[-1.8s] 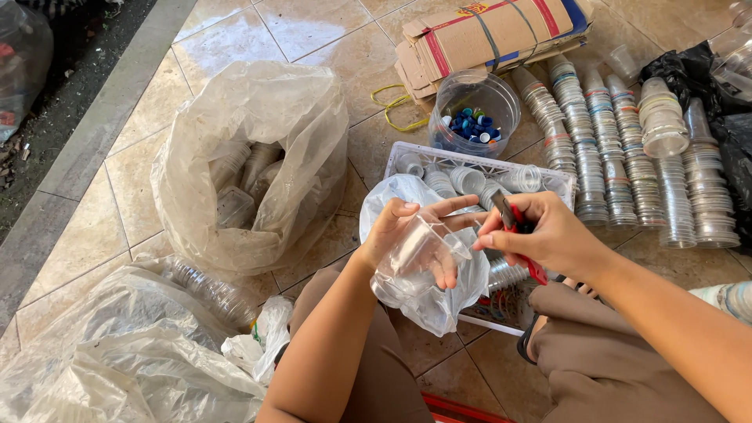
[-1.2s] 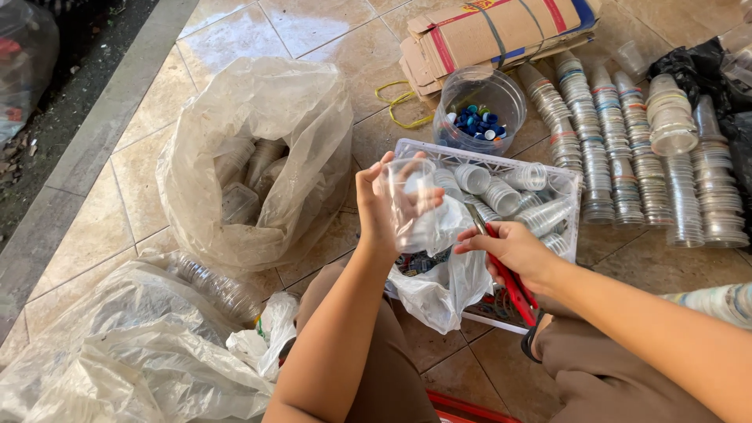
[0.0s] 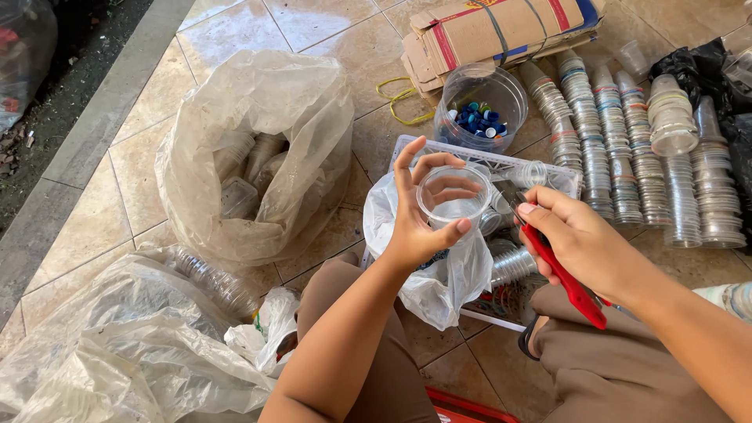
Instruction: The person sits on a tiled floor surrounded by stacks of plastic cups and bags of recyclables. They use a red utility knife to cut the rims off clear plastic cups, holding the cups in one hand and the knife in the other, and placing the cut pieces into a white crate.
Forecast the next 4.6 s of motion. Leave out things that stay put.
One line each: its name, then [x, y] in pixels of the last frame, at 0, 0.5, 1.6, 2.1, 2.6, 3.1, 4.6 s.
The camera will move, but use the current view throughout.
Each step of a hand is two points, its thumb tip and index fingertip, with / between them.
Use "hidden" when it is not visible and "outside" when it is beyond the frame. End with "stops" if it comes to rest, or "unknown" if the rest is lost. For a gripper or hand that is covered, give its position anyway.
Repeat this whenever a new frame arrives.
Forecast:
red utility knife: [558, 268] [528, 258] [523, 262] [536, 258] [531, 257] stops
clear plastic cup: [454, 203] [453, 208] [462, 218] [462, 215] [461, 208] [458, 211] [471, 218]
left hand: [468, 227]/[423, 141] [472, 226]/[428, 142] [457, 209]/[445, 165] [450, 197]/[439, 160] [459, 205]/[441, 155] [452, 194]/[438, 153] [458, 181]/[449, 157]
right hand: [528, 211]/[524, 230] [510, 215]/[497, 235] [506, 210]/[499, 231] [518, 192]/[512, 212] [510, 196]/[505, 221] [506, 206]/[499, 226] [509, 203]/[506, 223]

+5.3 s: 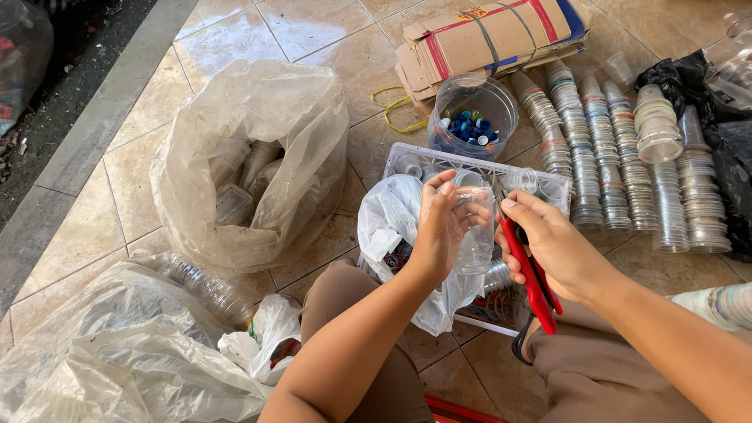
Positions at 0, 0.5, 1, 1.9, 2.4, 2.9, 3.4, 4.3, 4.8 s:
red utility knife: [526, 264] [526, 263] [529, 262] [529, 260] [531, 266] [532, 262] [531, 258] [535, 208] [541, 237]
left hand: [445, 183]/[450, 172] [450, 183]/[450, 171] [456, 180]/[457, 182] [472, 185]/[462, 183] [462, 181]/[458, 182] [462, 180]/[459, 181] [474, 185]/[462, 180] [455, 182]/[482, 191] [461, 180]/[486, 204]
right hand: [504, 199]/[499, 220] [502, 202]/[499, 223] [506, 199]/[499, 218] [509, 198]/[499, 216] [504, 205]/[497, 225] [508, 200]/[500, 220] [508, 198]/[499, 217] [503, 214]/[506, 210] [513, 200]/[510, 199]

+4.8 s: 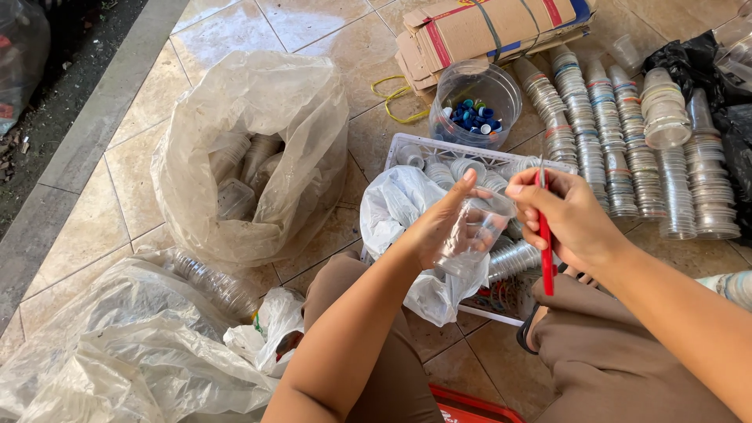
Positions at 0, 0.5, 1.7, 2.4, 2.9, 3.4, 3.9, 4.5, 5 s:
red utility knife: [545, 229] [533, 239] [543, 208] [542, 206] [545, 197] [556, 190] [566, 191] [566, 193] [556, 198]
clear plastic cup: [472, 230] [454, 203] [468, 200] [467, 202] [468, 197] [466, 204] [466, 210] [468, 218] [470, 221]
left hand: [463, 172]/[489, 196] [419, 158]/[445, 153] [490, 248]/[441, 164] [501, 242]/[439, 162] [502, 228]/[446, 152] [498, 234]/[462, 165] [500, 246]/[472, 168] [495, 257]/[485, 177] [488, 260]/[488, 182]
right hand: [516, 191]/[513, 191] [497, 205]/[503, 207] [517, 244]/[503, 169] [516, 233]/[508, 159] [507, 225]/[502, 160] [506, 209]/[510, 163] [518, 212]/[517, 167] [522, 219]/[519, 169] [511, 223]/[506, 174]

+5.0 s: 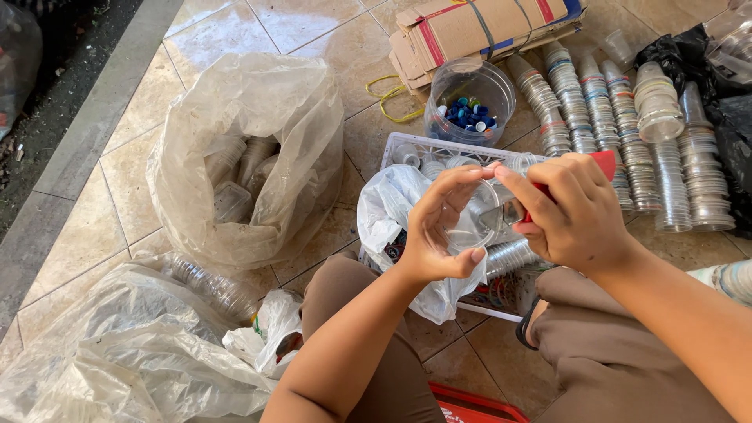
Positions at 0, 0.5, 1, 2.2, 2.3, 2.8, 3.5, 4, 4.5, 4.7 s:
red utility knife: [550, 190] [551, 192] [571, 183] [562, 202] [565, 189] [499, 243] outside outside outside outside
clear plastic cup: [464, 216] [471, 223] [479, 224] [479, 234] [473, 226] [412, 162] [727, 223] outside hidden hidden
left hand: [483, 254]/[481, 176] [486, 262]/[490, 186] [490, 270]/[461, 161] [489, 273]/[449, 173] [482, 261]/[431, 165] [374, 175]/[328, 126] [500, 237]/[476, 144] [430, 176]/[437, 161] [444, 238]/[447, 226] [413, 248]/[429, 223]
right hand: [505, 217]/[500, 168] [515, 224]/[502, 173] [548, 199]/[545, 145] [539, 209]/[540, 223] [535, 189]/[535, 193] [473, 236]/[470, 226] outside outside outside outside/[744, 354]

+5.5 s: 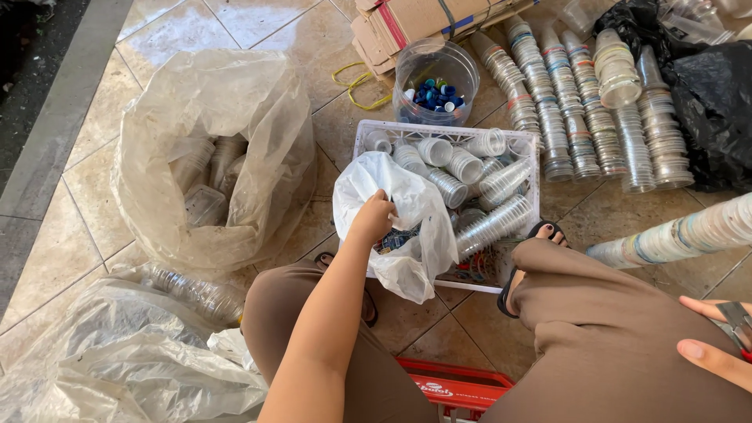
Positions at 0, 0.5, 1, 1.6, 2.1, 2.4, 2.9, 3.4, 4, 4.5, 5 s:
red utility knife: [740, 329] [735, 324] [730, 322] [721, 323] [724, 325] [727, 328] [702, 318] [685, 331] [676, 315] [642, 247] [528, 164]
clear plastic cup: hidden hidden hidden hidden hidden hidden hidden [505, 187] [505, 184] [517, 211] [495, 203]
small white plastic bag of scraps: [395, 224] [391, 225] [392, 222] [390, 202] [390, 206] [388, 205] [382, 219] stops
left hand: [386, 221]/[395, 218] [390, 198]/[385, 194] [383, 167]/[372, 160] [381, 162]/[384, 142] [445, 254]/[424, 246] [428, 229]/[419, 242] [507, 259]/[500, 260] [487, 214]/[490, 200] [485, 197]/[497, 183] [495, 208]/[505, 188] [465, 195]/[466, 162]
right hand: [687, 353]/[684, 300] [684, 344]/[680, 300] [676, 340]/[675, 296] [676, 343]/[673, 303] [669, 338]/[667, 299] [671, 341]/[668, 303] [651, 323]/[659, 310] [646, 327]/[673, 322] [632, 313]/[646, 291] [611, 252]/[617, 240] [511, 190]/[522, 185]

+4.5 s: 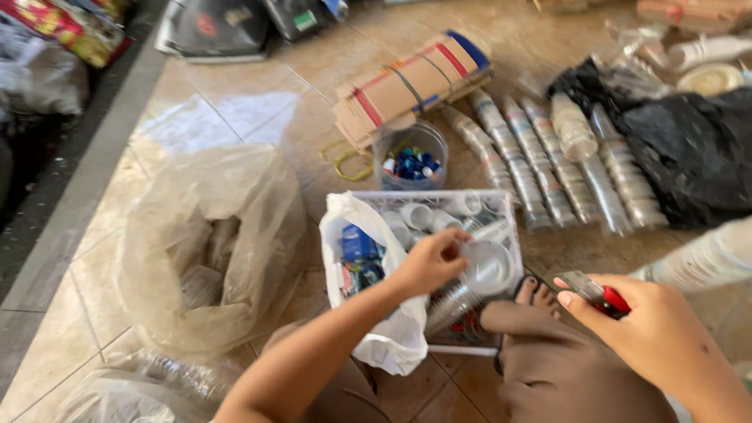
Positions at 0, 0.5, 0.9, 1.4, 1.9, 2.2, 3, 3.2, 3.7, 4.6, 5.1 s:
red utility knife: [599, 296] [483, 226] [491, 245] [494, 248] [496, 250] [465, 251] [516, 246] [512, 247] [515, 245] [509, 254] [505, 255]
clear plastic cup: [484, 266] [458, 266] [439, 264] [439, 263] [403, 271] [396, 271] [404, 286] [409, 291] [407, 292] [404, 294] [410, 295]
left hand: [464, 265]/[470, 244] [427, 264]/[426, 229] [358, 251]/[335, 199] [411, 322]/[396, 225] [432, 295]/[402, 236] [428, 286]/[382, 228] [432, 292]/[402, 231] [437, 295]/[413, 234] [434, 297]/[409, 234] [429, 301]/[403, 233] [435, 308]/[414, 236]
right hand: [571, 305]/[577, 290] [470, 252]/[481, 245] [456, 257]/[465, 249] [456, 254]/[469, 250] [493, 203]/[467, 222] [453, 260]/[465, 247] [454, 272]/[460, 250] [453, 276]/[461, 254] [457, 273]/[463, 253] [461, 290]/[464, 268] [454, 287]/[460, 265]

